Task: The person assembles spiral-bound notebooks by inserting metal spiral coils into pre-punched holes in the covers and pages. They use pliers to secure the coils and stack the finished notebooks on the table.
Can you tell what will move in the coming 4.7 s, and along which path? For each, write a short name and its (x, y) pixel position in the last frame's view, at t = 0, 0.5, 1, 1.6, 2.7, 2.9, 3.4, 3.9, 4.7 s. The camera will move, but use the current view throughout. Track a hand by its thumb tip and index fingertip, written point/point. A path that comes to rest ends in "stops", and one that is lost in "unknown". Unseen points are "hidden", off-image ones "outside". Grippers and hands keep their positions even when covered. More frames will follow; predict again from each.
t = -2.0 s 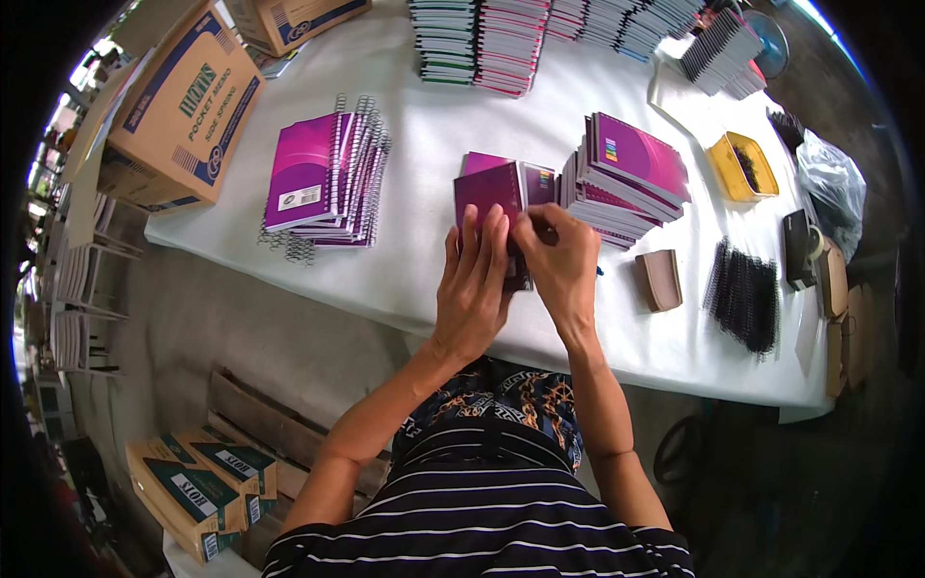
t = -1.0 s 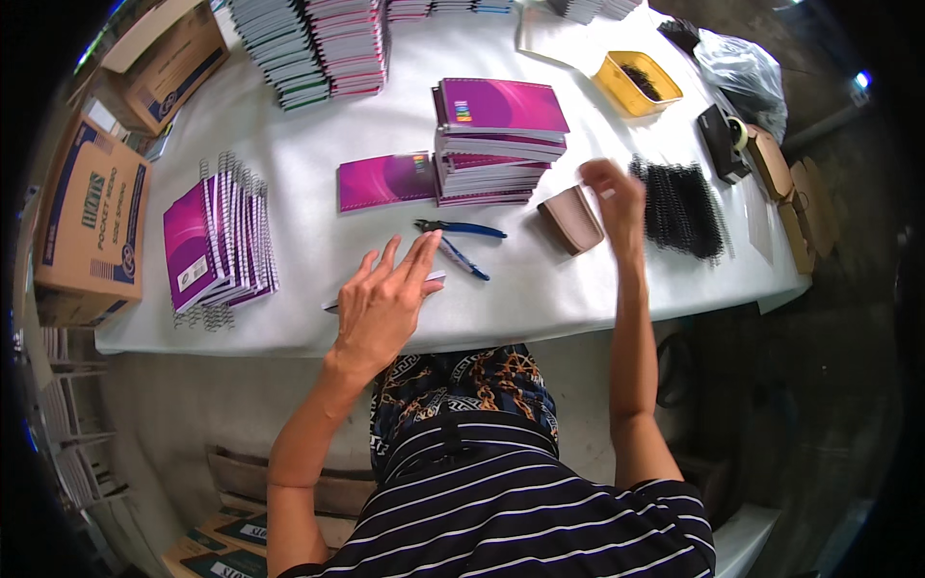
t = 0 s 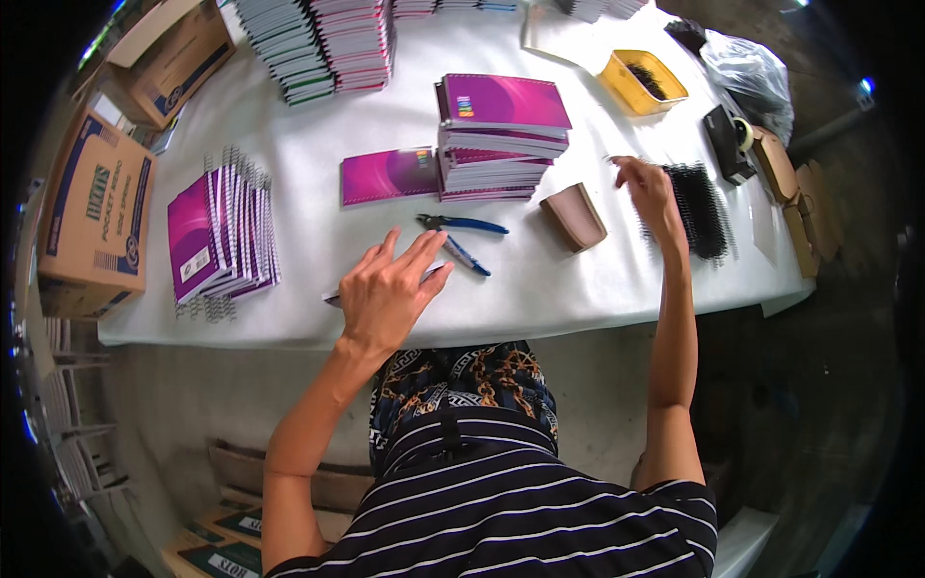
purple notebook: (387, 285) (389, 284) (387, 282) (406, 304) (398, 259) (400, 255) (402, 248) (415, 255) (343, 241)
brown rubbing pad: (574, 218) (574, 218) (574, 218) (485, 284) (462, 232) (456, 223) (455, 225) (429, 228) (559, 221)
black spiral coil: (624, 173) (475, 255) (509, 269) (493, 311) (468, 256) (452, 246) (457, 248) (443, 251) (366, 246)
left hand: (445, 268)/(443, 234) (449, 281)/(444, 233) (449, 284)/(457, 235) (425, 315)/(437, 248) (417, 271)/(404, 210) (409, 262)/(394, 191) (410, 252)/(357, 174) (408, 250)/(356, 178) (377, 274)/(355, 223)
right hand: (626, 173)/(614, 164) (461, 270)/(451, 253) (480, 278)/(470, 269) (527, 297)/(494, 272) (504, 218)/(456, 223) (473, 231)/(453, 225) (484, 203)/(454, 205) (444, 226)/(444, 221) (507, 229)/(507, 210)

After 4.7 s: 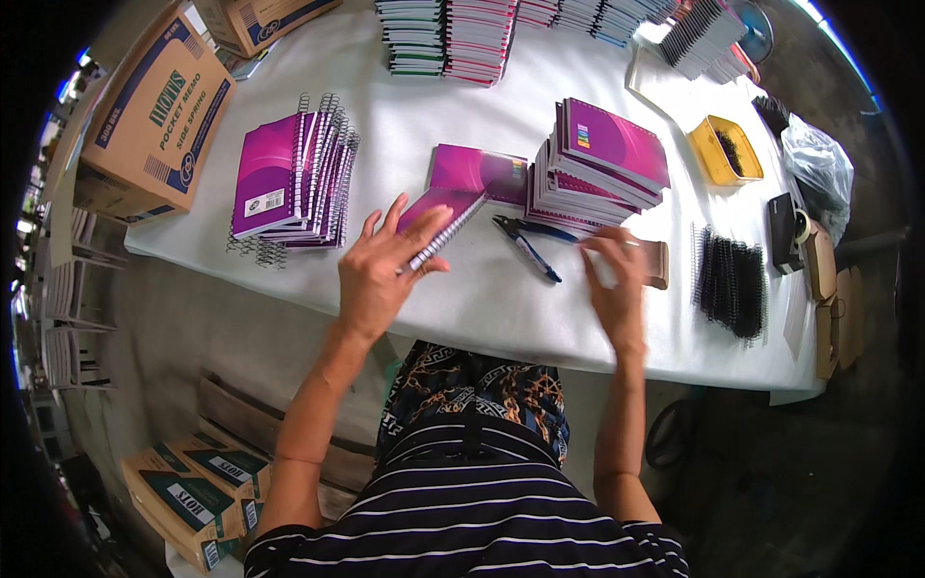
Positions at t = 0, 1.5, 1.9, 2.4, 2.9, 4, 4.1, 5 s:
purple notebook: (438, 221) (436, 223) (356, 216) (255, 172) (275, 163) stops
purple notebook: (478, 173) (478, 173) (478, 173) (478, 173) (478, 173) (478, 173) (478, 173) (452, 163)
blue-handled pliers: (529, 240) (519, 276) (525, 259) (533, 240) stops
black spiral coil: (448, 231) (454, 228) (345, 237) (221, 185) (242, 172) stops
left hand: (453, 262)/(445, 206) (455, 261)/(446, 198) (300, 252)/(319, 151) (255, 152)/(255, 129) (248, 115)/(259, 127) (251, 69)/(268, 85) (230, 86)/(257, 107) (356, 224)/(230, 119)
right hand: (581, 256)/(587, 238) (518, 272)/(503, 263) (413, 233)/(390, 143) (297, 281)/(271, 257) (341, 206)/(335, 143) (319, 225)/(311, 219) (357, 152)/(362, 145) (452, 179)/(461, 151)

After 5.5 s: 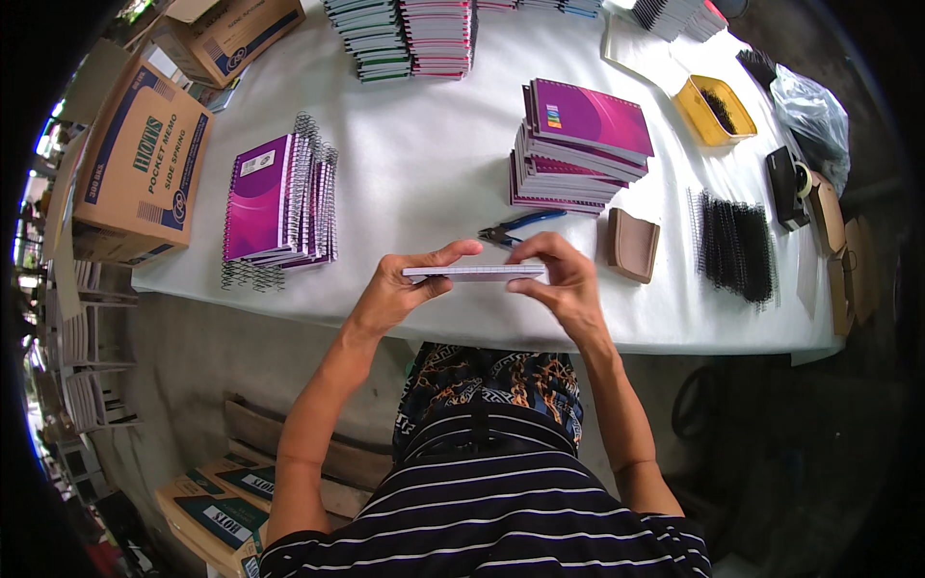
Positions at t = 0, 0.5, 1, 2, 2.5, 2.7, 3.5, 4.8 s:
purple notebook: (473, 272) (471, 281) (484, 274) (479, 271) (477, 273) (478, 271) (470, 269) (469, 297)
brown rubbing pad: (632, 244) (632, 244) (632, 244) (632, 244) (632, 244) (632, 244) (632, 244) (534, 274)
black spiral coil: hidden hidden hidden (729, 170) (577, 235) (548, 255) (550, 259) (546, 292)
left hand: (457, 283)/(468, 240) (510, 283)/(521, 225) (504, 278)/(518, 221) (506, 275)/(519, 217) (507, 281)/(523, 227) (509, 279)/(523, 222) (511, 275)/(528, 222) (464, 299)/(492, 223)
right hand: (500, 285)/(517, 259) (520, 276)/(531, 249) (689, 194)/(690, 197) (738, 163)/(725, 152) (579, 245)/(572, 230) (550, 263)/(540, 245) (541, 266)/(543, 247) (561, 292)/(527, 265)

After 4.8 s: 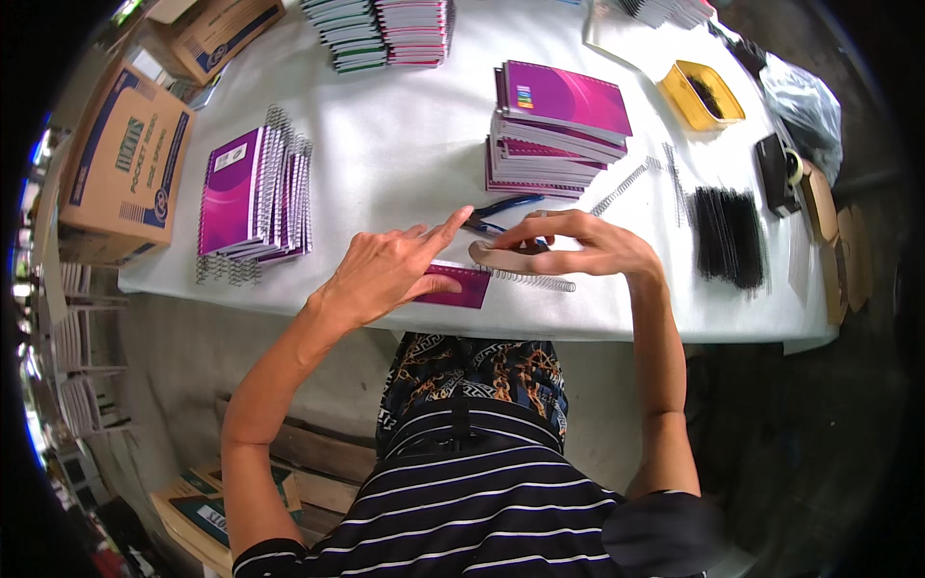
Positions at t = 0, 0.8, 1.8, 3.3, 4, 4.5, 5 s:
purple notebook: (438, 283) (429, 273) (427, 249) (462, 239) (471, 238) (446, 242) (430, 217)
blue-handled pliers: (497, 217) (497, 217) (497, 217) (497, 217) (497, 217) (507, 231) (446, 270)
brown rubbing pad: (509, 259) (494, 266) (468, 235) (460, 210) (662, 237) (667, 250) (667, 250)
black spiral coil: (523, 279) (538, 295) (496, 276) (483, 243) (485, 220) (455, 230) (438, 211)
left hand: (439, 287)/(466, 208) (438, 283)/(444, 228) (433, 265)/(444, 195) (430, 226)/(421, 173) (441, 234)/(450, 199) (419, 264)/(421, 216) (431, 238)/(417, 191)
right hand: (535, 277)/(501, 250) (531, 258)/(486, 245) (492, 252)/(467, 228) (487, 213)/(476, 205) (667, 255)/(677, 235) (511, 257)/(519, 211) (455, 301)/(442, 255)

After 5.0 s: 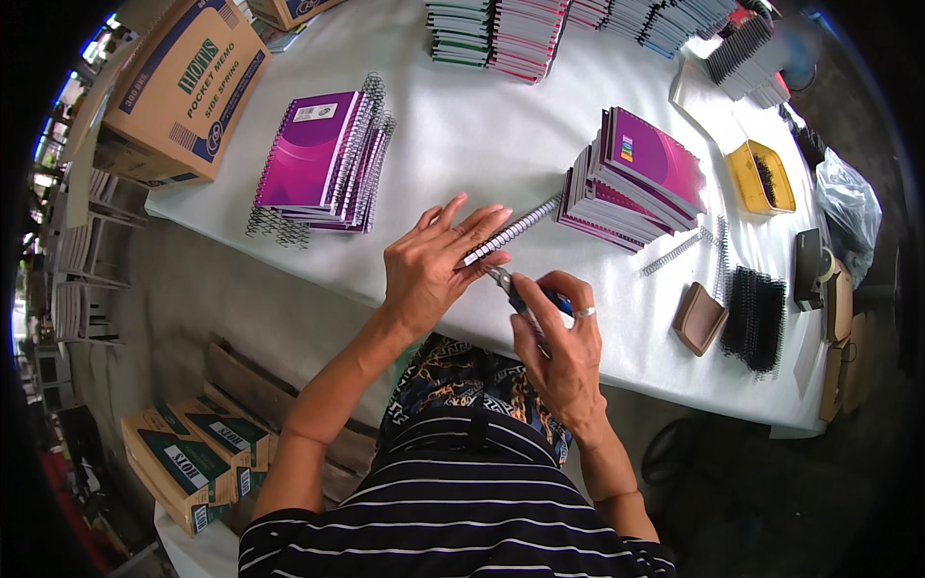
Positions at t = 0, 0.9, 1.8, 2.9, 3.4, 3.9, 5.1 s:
purple notebook: (506, 236) (316, 140) (321, 162) (343, 161) (322, 185) (315, 185) (309, 166)
blue-handled pliers: (525, 296) (552, 233) (562, 248) (562, 248) (553, 246) (510, 284) hidden
black spiral coil: (515, 231) (354, 136) (353, 150) (373, 189) (341, 202) (334, 203) (332, 185)
stack of purple spiral notebooks: (325, 162) (325, 162) (331, 169) (373, 172) (376, 198) (375, 196) (346, 187)
left hand: (506, 257)/(506, 209) (354, 193)/(341, 115) (287, 122)/(315, 142) (359, 73)/(379, 138) (412, 213)/(436, 134) (415, 197)/(439, 119) (353, 118)/(351, 139)
right hand: (514, 324)/(519, 279) (533, 254)/(553, 201) (394, 149)/(391, 126) (301, 241)/(306, 176) (557, 260)/(580, 239) (510, 302)/(535, 261) (437, 210)/(453, 185)

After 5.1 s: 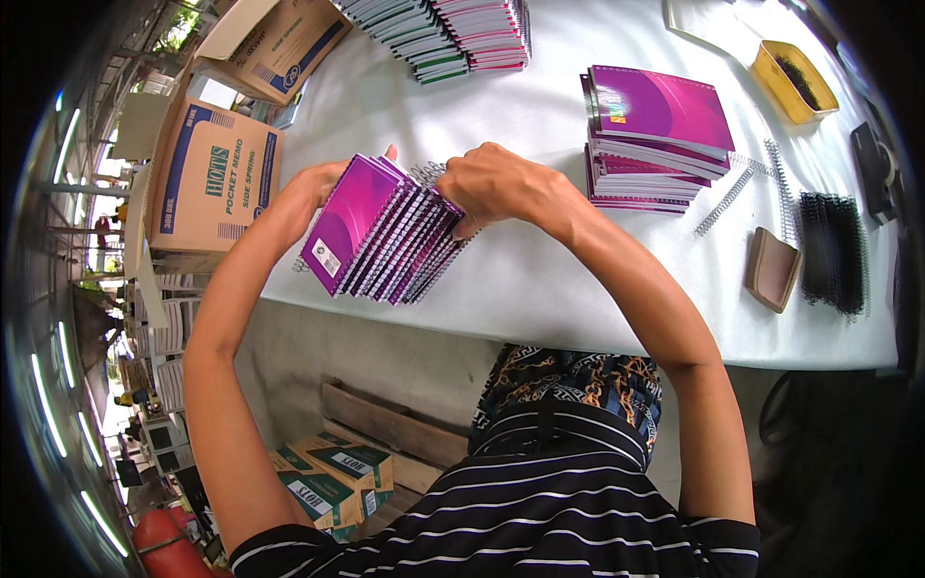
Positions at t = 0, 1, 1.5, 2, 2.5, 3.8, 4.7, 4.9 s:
blue-handled pliers: hidden (433, 257) (434, 252) (435, 249) (435, 243) (451, 239) (451, 246) (457, 266)
left hand: (368, 170)/(377, 188) (438, 194)/(486, 142) (434, 187)/(481, 132) (431, 186)/(478, 136) (434, 191)/(475, 143) (448, 195)/(496, 153) (447, 202)/(498, 158) (446, 203)/(500, 159)
right hand: (464, 234)/(470, 205) (471, 202)/(403, 275) (471, 204)/(412, 272) (471, 201)/(413, 269) (470, 211)/(427, 277) (488, 211)/(444, 268) (480, 221)/(439, 279) (486, 224)/(435, 282)

